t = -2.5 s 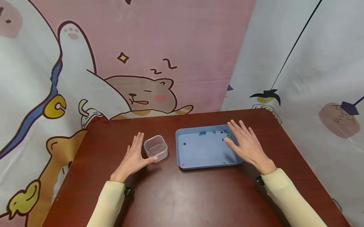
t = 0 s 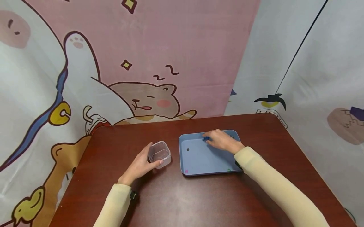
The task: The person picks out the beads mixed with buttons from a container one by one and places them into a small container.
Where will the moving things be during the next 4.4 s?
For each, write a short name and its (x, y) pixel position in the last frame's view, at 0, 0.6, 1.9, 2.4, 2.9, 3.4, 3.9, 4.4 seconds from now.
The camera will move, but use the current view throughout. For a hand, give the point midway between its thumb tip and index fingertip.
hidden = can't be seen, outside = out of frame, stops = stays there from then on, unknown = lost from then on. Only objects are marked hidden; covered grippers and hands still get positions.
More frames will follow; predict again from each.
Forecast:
blue bead: (206, 138) (207, 140) (204, 137) (198, 135) (186, 138) (172, 142) (164, 147) (162, 150)
right hand: (208, 139) (210, 141) (207, 139) (201, 137) (189, 139) (175, 144) (166, 148) (165, 151)

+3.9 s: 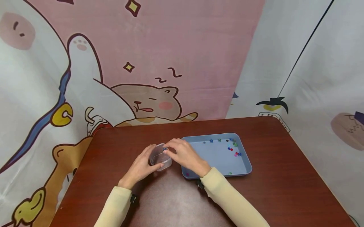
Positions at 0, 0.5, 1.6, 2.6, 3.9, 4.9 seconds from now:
right hand: (167, 151) (166, 153) (176, 152) (211, 137) (215, 142) (214, 145)

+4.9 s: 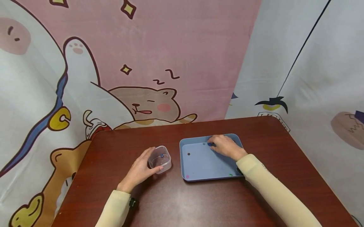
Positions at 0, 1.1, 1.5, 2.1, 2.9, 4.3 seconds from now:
blue bead: (210, 144) (209, 142) (204, 140) (194, 140) (173, 149) (163, 156)
right hand: (213, 146) (213, 143) (208, 142) (198, 142) (176, 150) (166, 158)

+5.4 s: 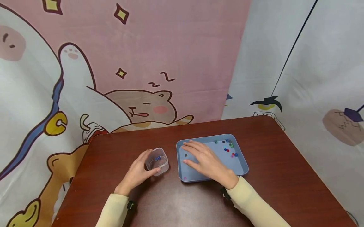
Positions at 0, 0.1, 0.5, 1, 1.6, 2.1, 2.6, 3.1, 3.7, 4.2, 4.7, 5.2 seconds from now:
right hand: (186, 155) (191, 154) (206, 150) (218, 147) (221, 145) (221, 145) (220, 145) (220, 145) (221, 147) stops

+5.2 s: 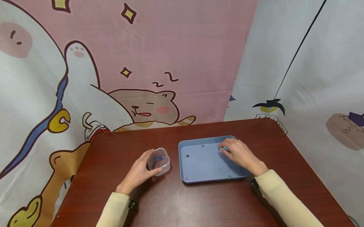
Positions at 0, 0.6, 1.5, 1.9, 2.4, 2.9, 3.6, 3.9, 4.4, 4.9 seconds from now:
dark green bead: (220, 148) (210, 150) (190, 155) (177, 155) (166, 155) (161, 158) stops
right hand: (224, 150) (214, 152) (193, 158) (181, 157) (169, 157) (164, 160) (164, 159) (164, 160) (174, 160) (193, 156)

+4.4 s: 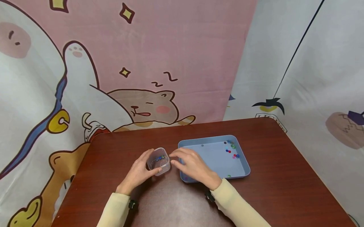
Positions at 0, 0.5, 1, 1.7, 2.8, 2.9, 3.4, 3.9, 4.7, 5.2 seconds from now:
right hand: (174, 160) (193, 156) (216, 151) (228, 144) (230, 144) (230, 144) (229, 146) stops

